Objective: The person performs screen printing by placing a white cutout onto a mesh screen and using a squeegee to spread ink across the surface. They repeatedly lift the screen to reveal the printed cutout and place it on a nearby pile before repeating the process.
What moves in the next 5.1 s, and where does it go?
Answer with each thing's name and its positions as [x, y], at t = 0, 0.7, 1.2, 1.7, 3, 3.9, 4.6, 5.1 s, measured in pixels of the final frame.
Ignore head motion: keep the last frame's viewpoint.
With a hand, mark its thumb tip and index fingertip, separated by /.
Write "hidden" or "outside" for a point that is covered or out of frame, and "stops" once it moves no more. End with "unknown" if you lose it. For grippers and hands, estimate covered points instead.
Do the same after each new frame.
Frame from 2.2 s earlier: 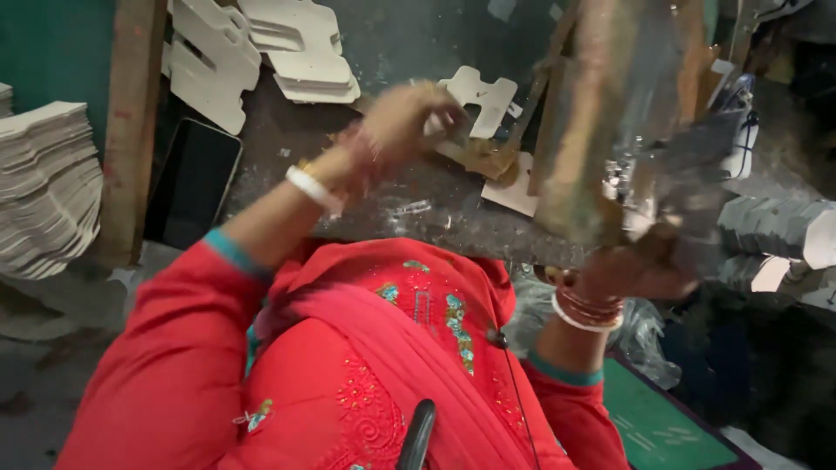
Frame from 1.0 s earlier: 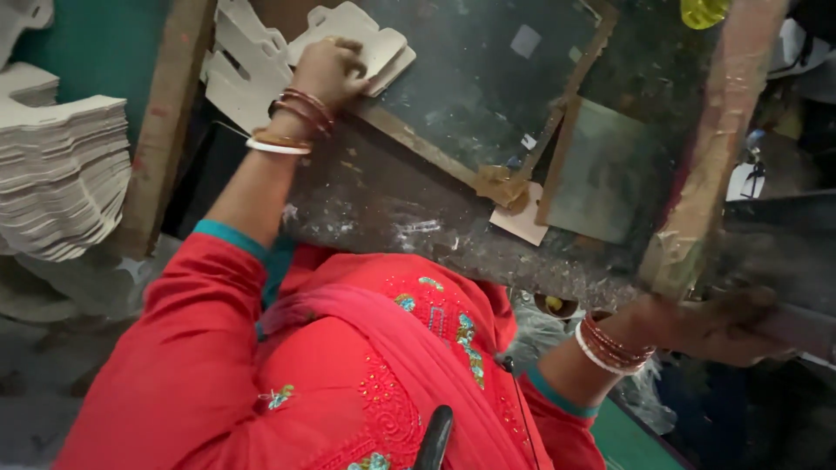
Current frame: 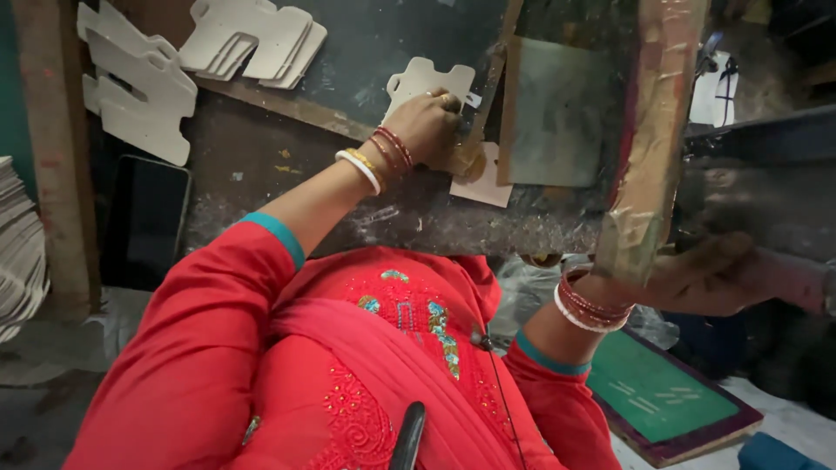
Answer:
wooden mesh printing screen: [656, 131] [506, 93] [509, 103] [497, 103] [645, 61] [655, 118] [662, 126] [655, 109]
squeegee: [764, 215] [431, 153] [421, 93] [441, 169] [718, 218] [743, 213] [750, 214] [743, 175]
white cutout: [251, 29] [251, 29] [251, 29] [251, 29] [236, 23] [423, 74] [430, 83] [433, 82]
left hand: [456, 142]/[456, 128] [376, 195]/[362, 194] [358, 225]/[324, 198] [374, 227]/[349, 202] [262, 51]/[260, 42] [442, 114]/[452, 106] [451, 138]/[456, 123] [455, 129]/[463, 124]
right hand: [734, 239]/[793, 238] [464, 174]/[470, 155] [434, 124]/[412, 94] [457, 204]/[446, 177] [659, 225]/[702, 237] [703, 246]/[744, 230] [699, 247]/[774, 259] [713, 210]/[766, 200]

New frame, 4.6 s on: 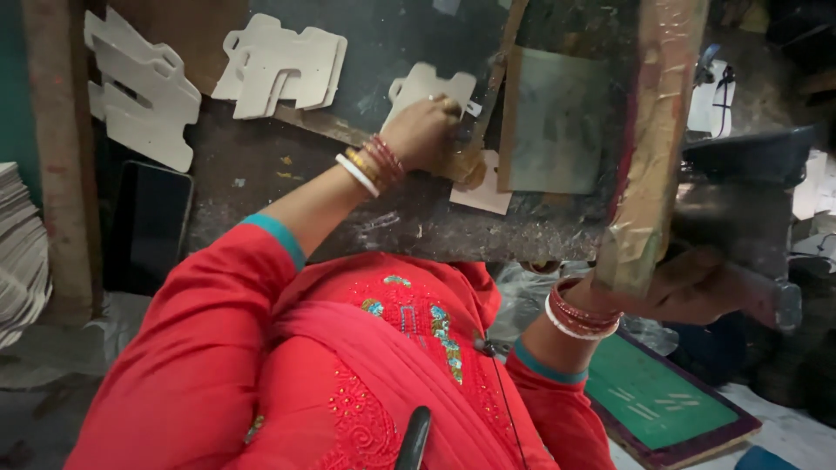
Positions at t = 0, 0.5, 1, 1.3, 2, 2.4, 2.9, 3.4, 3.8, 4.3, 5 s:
wooden mesh printing screen: [656, 137] [650, 121] [501, 103] [500, 108] [509, 109] [515, 101] [632, 72] [654, 82] [634, 97] [617, 99] [636, 104]
squeegee: [742, 222] [734, 184] [503, 157] [418, 176] [415, 171] [483, 186] [712, 183] [728, 210] [724, 195] [703, 179] [722, 193]
white cutout: [431, 94] [434, 93] hidden hidden hidden [378, 123] [438, 96] hidden hidden hidden hidden
white cutout: [285, 61] [285, 61] [285, 61] [285, 61] [285, 61] [285, 61] [285, 61] [277, 50] [281, 56] [283, 61] [383, 101]
left hand: [451, 147]/[457, 133] [455, 138]/[463, 133] [368, 222]/[329, 201] [367, 222]/[328, 201] [367, 226]/[331, 205] [391, 236]/[380, 211] [421, 55]/[416, 43] [318, 90]/[313, 75] [318, 97]/[312, 84] [318, 103]/[311, 86] [400, 137]/[409, 129]
right hand: [693, 254]/[765, 265] [706, 218]/[757, 208] [517, 174]/[517, 162] [447, 183]/[441, 170] [423, 191]/[407, 171] [491, 205]/[503, 189] [685, 228]/[704, 219] [700, 244]/[729, 236] [696, 233]/[708, 232] [679, 225]/[696, 212] [698, 236]/[718, 228]

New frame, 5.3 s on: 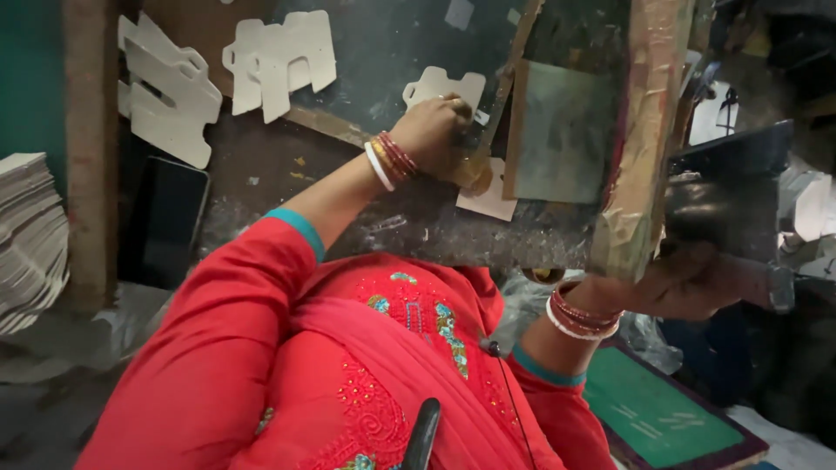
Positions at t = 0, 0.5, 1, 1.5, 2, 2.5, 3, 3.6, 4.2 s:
wooden mesh printing screen: [650, 131] [642, 131] [512, 110] [516, 112] [542, 104] [671, 71] [658, 85] [660, 135] [652, 141]
squeegee: [734, 211] [726, 189] [425, 153] [430, 135] [502, 201] [736, 211] [725, 216] [740, 219] [732, 205]
white cutout: [444, 94] [444, 99] [432, 108] [419, 118] [404, 129] [442, 118] hidden hidden hidden
white cutout: [294, 50] [294, 50] [294, 50] [294, 50] [294, 50] [294, 50] [295, 54] [444, 95] [448, 104]
left hand: [463, 154]/[466, 133] [458, 145]/[462, 140] [377, 212]/[342, 197] [369, 227]/[338, 202] [409, 245]/[411, 220] [434, 86]/[426, 72] [338, 87]/[330, 85] [462, 137]/[470, 131] [458, 142]/[474, 141]
right hand: [713, 250]/[741, 240] [697, 226]/[735, 213] [447, 173]/[438, 151] [437, 166]/[420, 139] [513, 219]/[518, 200] [654, 267]/[722, 255] [633, 225]/[682, 248] [659, 245]/[722, 259] [669, 229]/[729, 231]

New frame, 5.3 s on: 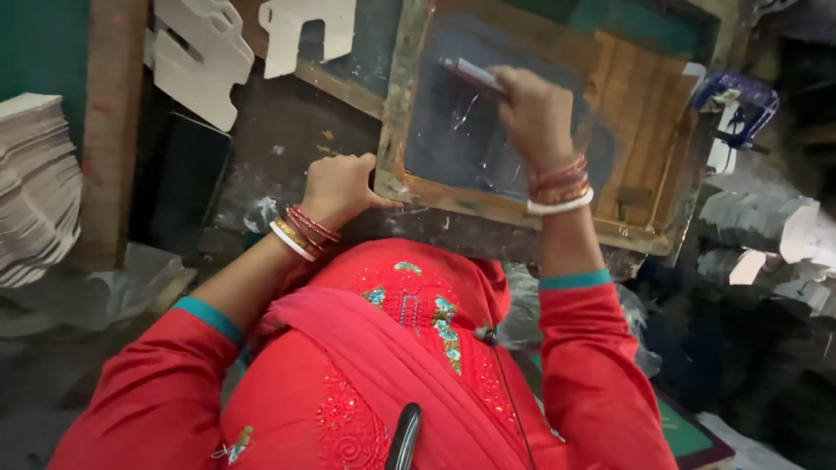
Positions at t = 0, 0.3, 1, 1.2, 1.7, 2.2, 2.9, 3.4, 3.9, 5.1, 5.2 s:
wooden mesh printing screen: [555, 104] [559, 105] [631, 91] [679, 74] [723, 60] [709, 119] [668, 101] [554, 84] [557, 84] [567, 89] [586, 89]
squeegee: [474, 77] [473, 115] [663, 192] [740, 192] [767, 213] [768, 218] [709, 171] [475, 47] [458, 164] [539, 160] [570, 187]
white cutout: [308, 18] [308, 18] [308, 18] [308, 18] outside [487, 55] [481, 77] stops
left hand: [401, 208]/[361, 177] [398, 208]/[364, 179] [450, 119]/[464, 103] [465, 48]/[454, 38] [354, 36]/[352, 20] [493, 104]/[508, 99] [478, 164]/[496, 160] [405, 190]/[372, 166] [402, 190]/[373, 165] [425, 197]/[416, 171] [439, 214]/[440, 177]
right hand: [498, 95]/[488, 69] [476, 145]/[464, 119] [624, 215]/[653, 203] [702, 230]/[720, 219] [728, 251]/[744, 244] [729, 254]/[761, 238] [697, 213]/[727, 206] [506, 69]/[490, 46] [482, 189]/[463, 165] [544, 182]/[552, 163] [566, 200]/[577, 178]

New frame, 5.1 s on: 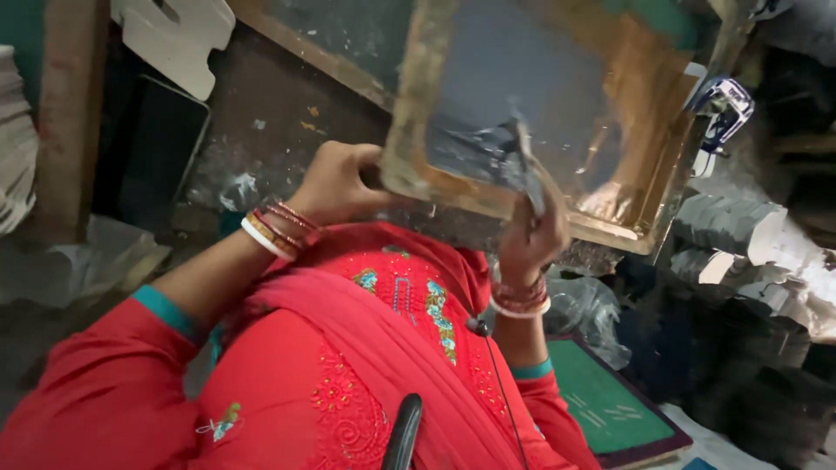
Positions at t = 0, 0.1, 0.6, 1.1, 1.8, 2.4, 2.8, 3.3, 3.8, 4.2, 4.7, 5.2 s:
wooden mesh printing screen: [555, 98] [575, 99] [704, 58] [714, 92] [711, 74] [700, 69] [708, 124] [703, 144] [659, 112] [547, 83] [554, 91] [593, 83]
squeegee: [525, 167] [555, 197] [741, 209] [739, 229] [741, 221] [740, 229] [773, 235] [776, 241] [684, 177] [455, 90] [454, 132] [545, 187]
small stack of white cutouts: [180, 23] [180, 23] [180, 23] outside outside stops
white cutout: hidden hidden [161, 63] [161, 63] [260, 45] [350, 28] [419, 57] [490, 77] [467, 81] stops
left hand: [409, 201]/[400, 173] [422, 220]/[424, 182] [455, 29]/[448, 16] outside unknown
right hand: [529, 190]/[538, 171] [551, 210]/[563, 189] [687, 254]/[745, 266] [669, 245]/[717, 265] [711, 252]/[760, 252] [714, 248]/[745, 244] [738, 265]/[771, 255] [746, 268]/[775, 265] [665, 221]/[696, 211] [478, 115]/[469, 86] [458, 164]/[441, 127] [536, 199]/[546, 178]

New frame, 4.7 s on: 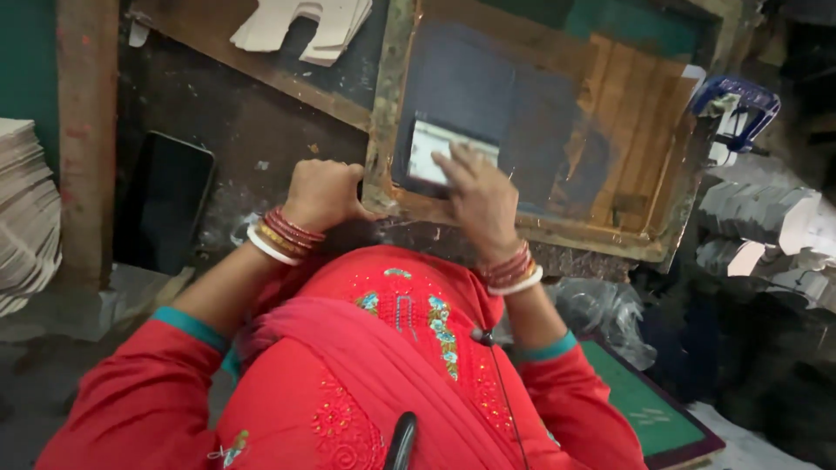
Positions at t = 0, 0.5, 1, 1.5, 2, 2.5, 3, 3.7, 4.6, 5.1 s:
wooden mesh printing screen: [549, 107] [583, 104] [677, 93] [683, 93] [684, 138] [691, 143] [554, 90] [545, 95] [557, 104] [628, 93]
squeegee: [451, 154] [542, 207] [745, 234] [752, 244] [763, 246] [771, 232] [497, 142] [455, 179] [457, 176] [681, 189]
white cutout: [455, 115] [455, 115] [471, 62] hidden hidden hidden hidden hidden hidden hidden
white cutout: [302, 13] [302, 13] [302, 13] outside [473, 68] [470, 87] hidden hidden hidden [464, 86]
left hand: [383, 219]/[348, 189] [431, 238]/[441, 204] [449, 26]/[440, 13] [341, 29]/[338, 24] [477, 121]/[494, 111] [477, 135]/[488, 134] [398, 181]/[386, 168] [400, 209]/[369, 182] [392, 215]/[359, 187] [441, 62]/[435, 45]
right hand: [457, 184]/[437, 151] [533, 220]/[543, 198] [697, 256]/[716, 240] [703, 270]/[699, 270] [678, 248]/[739, 267] [703, 255]/[737, 233] [520, 161]/[516, 142] [491, 192]/[482, 170] [470, 204]/[465, 180] [656, 219]/[671, 207]

